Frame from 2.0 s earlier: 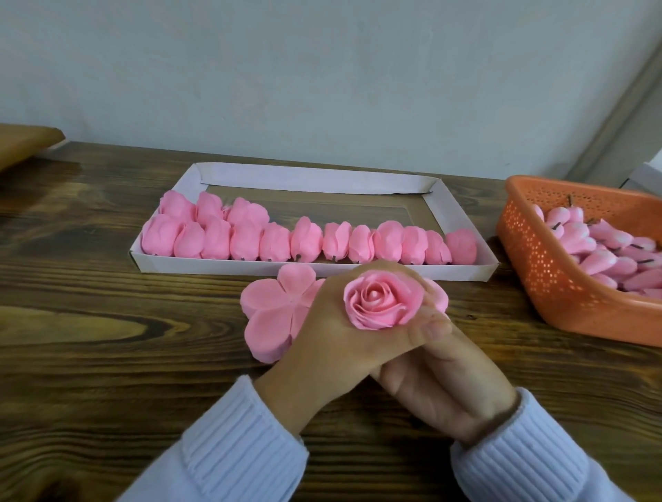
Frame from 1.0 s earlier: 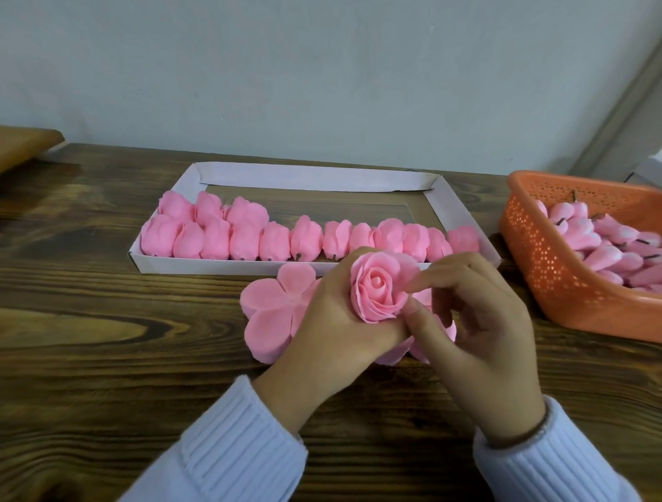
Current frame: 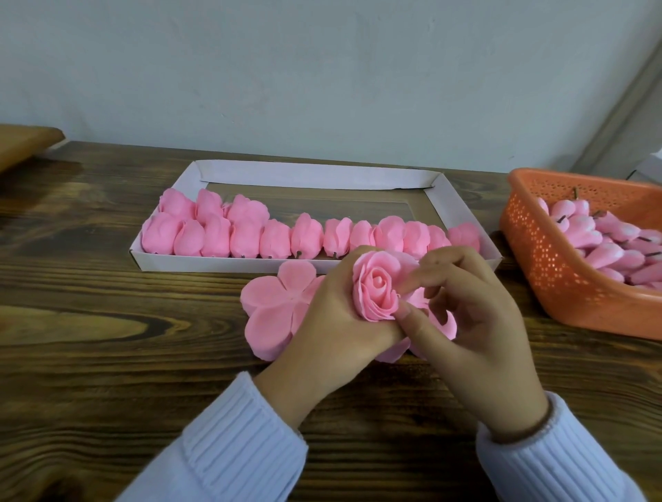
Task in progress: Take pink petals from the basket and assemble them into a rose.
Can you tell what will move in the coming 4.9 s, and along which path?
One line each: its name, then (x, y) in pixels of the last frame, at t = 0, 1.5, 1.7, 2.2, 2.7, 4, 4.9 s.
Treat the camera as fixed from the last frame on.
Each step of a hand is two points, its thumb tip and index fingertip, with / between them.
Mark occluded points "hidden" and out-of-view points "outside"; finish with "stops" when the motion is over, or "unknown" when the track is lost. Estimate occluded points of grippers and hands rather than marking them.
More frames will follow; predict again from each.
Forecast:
pink foam rose: (381, 285) (379, 278) (380, 279) (383, 280) (384, 281) (347, 275) (392, 302)
left hand: (411, 318)/(435, 263) (422, 313)/(416, 289) (417, 317)/(413, 290) (420, 313)/(419, 281) (426, 307)/(405, 279) (411, 286)/(397, 282) (446, 328)/(430, 281)
right hand: (393, 300)/(390, 288) (412, 283)/(414, 286) (408, 287)/(409, 291) (421, 301)/(412, 279) (428, 305)/(411, 281) (370, 313)/(379, 341) (392, 306)/(361, 278)

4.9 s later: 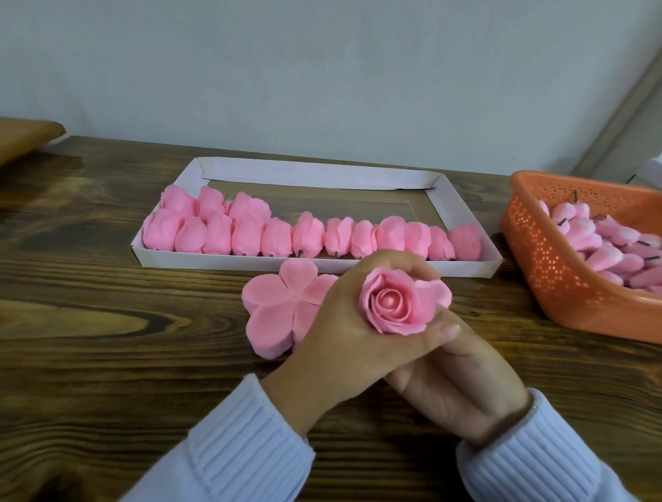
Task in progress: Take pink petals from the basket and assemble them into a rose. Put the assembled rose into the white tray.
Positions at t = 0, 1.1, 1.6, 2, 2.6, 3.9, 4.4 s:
pink foam rose: (395, 302) (386, 310) (378, 301) (381, 306) (374, 301) (297, 144) (290, 203)
left hand: (448, 328)/(433, 282) (445, 325)/(445, 300) (435, 308)/(445, 290) (437, 311)/(448, 293) (437, 299)/(444, 293) (293, 146)/(306, 137) (288, 202)/(289, 202)
right hand: (396, 306)/(364, 278) (384, 306)/(355, 280) (385, 307)/(351, 284) (388, 301)/(354, 288) (393, 298)/(350, 270) (414, 292)/(413, 276) (407, 298)/(401, 290)

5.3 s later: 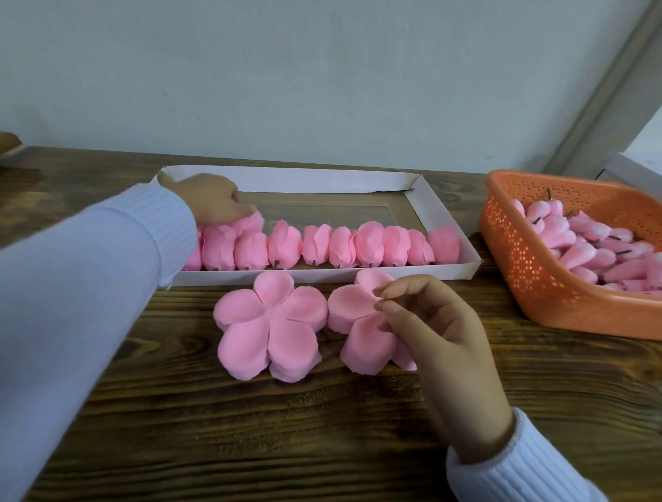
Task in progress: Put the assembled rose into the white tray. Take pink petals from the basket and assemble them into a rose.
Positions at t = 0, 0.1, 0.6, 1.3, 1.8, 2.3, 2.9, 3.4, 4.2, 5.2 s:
pink foam rose: (217, 228) (206, 218) stops
pink rose bud with stem: hidden hidden hidden hidden hidden hidden (550, 198) (438, 264) (446, 271) (418, 295)
pink five-petal sheet: (369, 307) (369, 307) (369, 307) (369, 307) (369, 307) (389, 313) (391, 315) (384, 308) (381, 310) (393, 303)
left hand: (251, 199)/(232, 208) (247, 171)/(228, 182) (339, 214)/(353, 216) (341, 292)/(344, 291) (343, 298)/(342, 296) (351, 290)/(343, 304) (357, 285)/(345, 316) (331, 269)/(336, 291) (367, 311)/(390, 291) (394, 320)/(402, 268)
right hand: (382, 308)/(377, 296) (384, 306)/(379, 295) (417, 300)/(417, 288) (592, 233)/(606, 231) (568, 281)/(570, 284) (547, 302)/(539, 290) (518, 200)/(513, 208) (426, 264)/(411, 264) (417, 277)/(417, 261) (392, 293)/(400, 276)

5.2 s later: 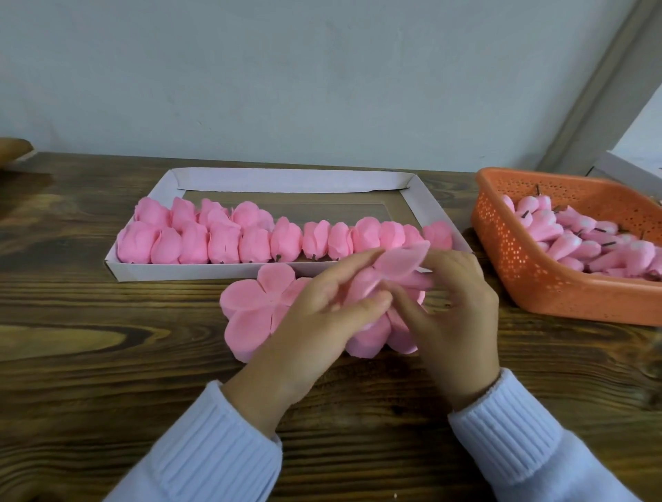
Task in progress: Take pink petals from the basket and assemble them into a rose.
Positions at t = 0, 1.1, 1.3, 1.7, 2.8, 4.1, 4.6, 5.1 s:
pink rose bud with stem: (410, 279) (365, 301) (351, 297) (370, 315) (386, 309) (435, 288) (419, 299) (404, 303)
pink five-petal sheet: (383, 277) (365, 301) (351, 297) (370, 315) (387, 309) (435, 288) (419, 299) (404, 303)
pink five-petal sheet: (272, 300) (272, 300) (272, 300) (272, 300) (272, 300) (279, 300) (288, 277) (333, 289)
left hand: (387, 301)/(395, 255) (412, 302)/(402, 274) (392, 280)/(383, 276) (381, 315)/(381, 302) (422, 330)/(413, 258) (271, 265)/(270, 266) (278, 229)/(276, 252) (335, 248)/(329, 257)
right hand: (386, 278)/(393, 262) (356, 318)/(347, 266) (364, 308)/(364, 253) (360, 303)/(354, 294) (398, 273)/(394, 281) (390, 287)/(402, 280) (379, 299)/(389, 276) (362, 318)/(354, 298)

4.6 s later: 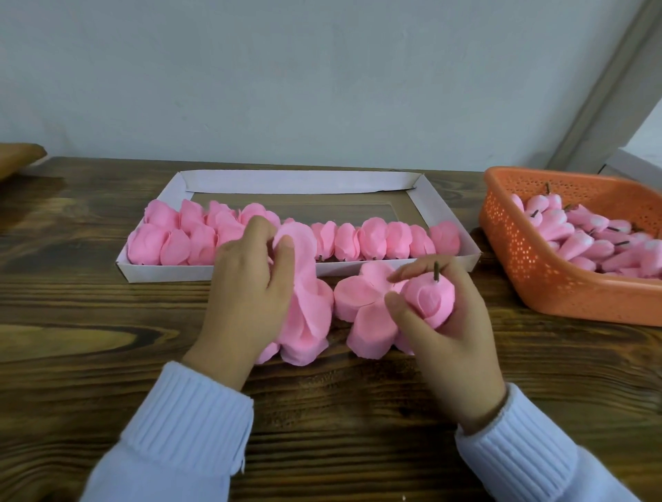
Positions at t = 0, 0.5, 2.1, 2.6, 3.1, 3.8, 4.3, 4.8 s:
pink rose bud with stem: (427, 299) (412, 303) (408, 303) (404, 309) (342, 279) (383, 310) (370, 304) (392, 321)
pink five-petal sheet: (427, 299) (412, 303) hidden hidden hidden hidden hidden hidden
pink five-petal sheet: (296, 277) (340, 290) (409, 304) (406, 310) (347, 283) (383, 310) (370, 304) (391, 320)
left hand: (286, 229)/(283, 253) (342, 249)/(336, 257) (392, 313)/(416, 267) (392, 285)/(416, 279) (340, 246)/(353, 243) (426, 320)/(402, 255) (406, 308)/(384, 242) (413, 331)/(399, 234)
right hand: (386, 300)/(396, 277) (369, 319)/(361, 298) (367, 343)/(402, 388) unknown

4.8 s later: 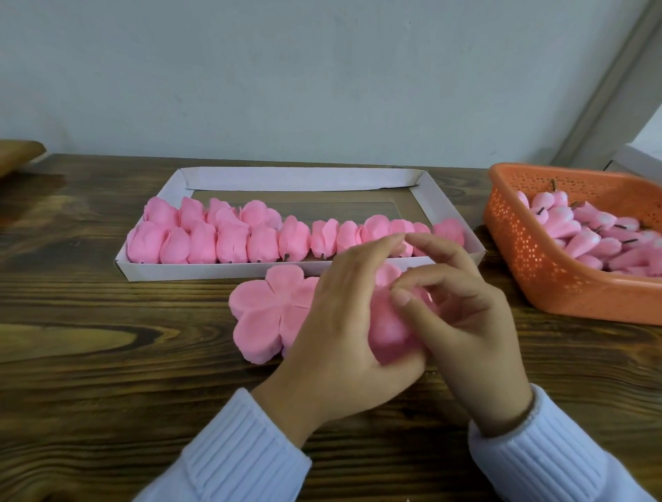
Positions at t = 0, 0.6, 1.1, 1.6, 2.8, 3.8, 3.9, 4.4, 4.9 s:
pink rose bud with stem: (396, 322) (396, 321) (394, 326) (397, 291) (373, 305) (383, 305) (369, 292) (365, 284) (373, 291)
pink five-petal sheet: hidden hidden hidden (397, 291) (373, 305) (383, 308) (369, 294) (365, 285) (373, 292)
pink five-petal sheet: (396, 322) (396, 321) (394, 326) (399, 294) (375, 307) (387, 312) (370, 297) (367, 288) (373, 295)
left hand: (417, 332)/(403, 233) (420, 345)/(407, 244) (412, 340)/(401, 252) (425, 351)/(400, 240) (430, 328)/(417, 274) (426, 332)/(410, 250) (412, 304)/(399, 246) (415, 315)/(380, 256) (415, 327)/(389, 246)
right hand: (395, 295)/(387, 286) (404, 287)/(407, 292) (388, 314)/(375, 299) (409, 283)/(359, 271) (381, 301)/(339, 285) (377, 301)/(341, 300) (371, 295)/(331, 308) (406, 289)/(408, 288) (388, 308)/(381, 288)

